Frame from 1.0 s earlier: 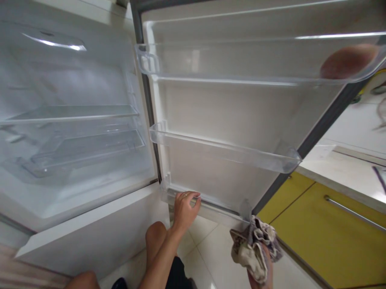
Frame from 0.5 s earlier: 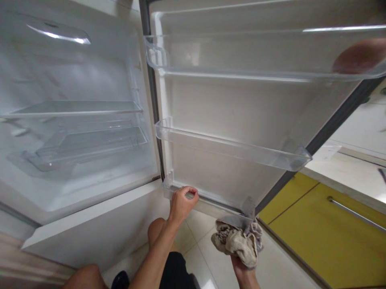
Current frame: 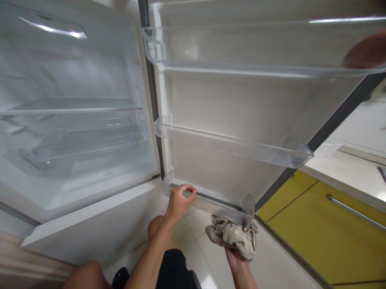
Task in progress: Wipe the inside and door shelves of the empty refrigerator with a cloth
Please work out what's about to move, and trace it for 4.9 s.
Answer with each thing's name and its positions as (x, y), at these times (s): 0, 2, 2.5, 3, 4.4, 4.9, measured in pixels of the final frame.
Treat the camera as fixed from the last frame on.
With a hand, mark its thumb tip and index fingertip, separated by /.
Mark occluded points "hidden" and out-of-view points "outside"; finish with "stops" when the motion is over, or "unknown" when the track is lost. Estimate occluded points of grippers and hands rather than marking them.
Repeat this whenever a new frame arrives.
grey and beige cloth: (234, 235) hidden (248, 246) hidden hidden (178, 195)
left hand: (193, 191)/(195, 192) (194, 192)/(197, 194) (196, 191)/(198, 193) (196, 191)/(198, 194) (188, 232)/(184, 208) (188, 235)/(185, 208)

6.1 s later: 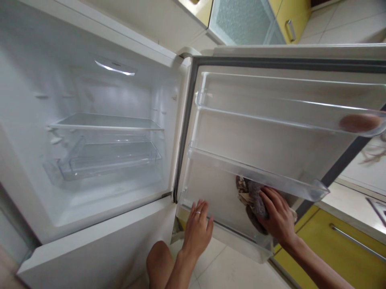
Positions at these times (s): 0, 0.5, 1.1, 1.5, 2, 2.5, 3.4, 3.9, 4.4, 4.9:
grey and beige cloth: (255, 201) (195, 177) (206, 213) (226, 223) (244, 235) (206, 224) (275, 212) (218, 183) (193, 185) (194, 203)
left hand: (208, 217)/(208, 204) (202, 221)/(210, 205) (203, 223)/(203, 205) (208, 228)/(206, 204) (204, 231)/(207, 205) (199, 233)/(194, 200) (205, 230)/(214, 216) (206, 231)/(213, 215) (200, 243)/(210, 215) (199, 242)/(210, 221)
right hand: (258, 204)/(258, 192) (194, 179)/(190, 169) (202, 214)/(196, 209) (227, 226)/(220, 222) (246, 238)/(238, 234) (202, 221)/(196, 214) (282, 217)/(279, 201) (224, 180)/(224, 169) (193, 185)/(185, 175) (199, 206)/(193, 202)

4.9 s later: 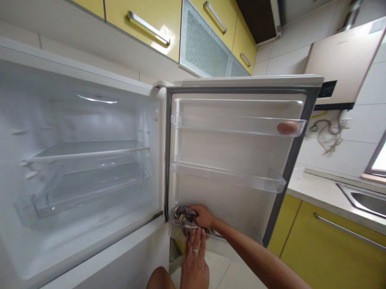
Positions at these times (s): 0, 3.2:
grey and beige cloth: (186, 218) (151, 160)
left hand: (194, 260)/(202, 233) (176, 155)/(168, 159)
right hand: (191, 220)/(185, 216) (296, 158)/(284, 163)

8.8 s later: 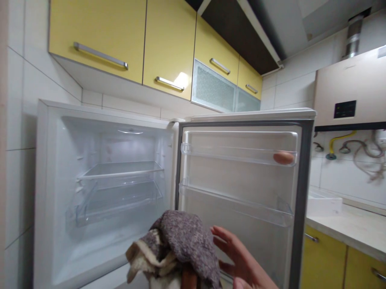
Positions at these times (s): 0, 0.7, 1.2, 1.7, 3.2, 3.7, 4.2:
grey and beige cloth: hidden (231, 216) (304, 162) (219, 154) hidden (223, 140) (183, 140)
right hand: outside/(211, 232) (244, 212)/(244, 197) (301, 175)/(337, 147) (222, 158)/(215, 140) unknown

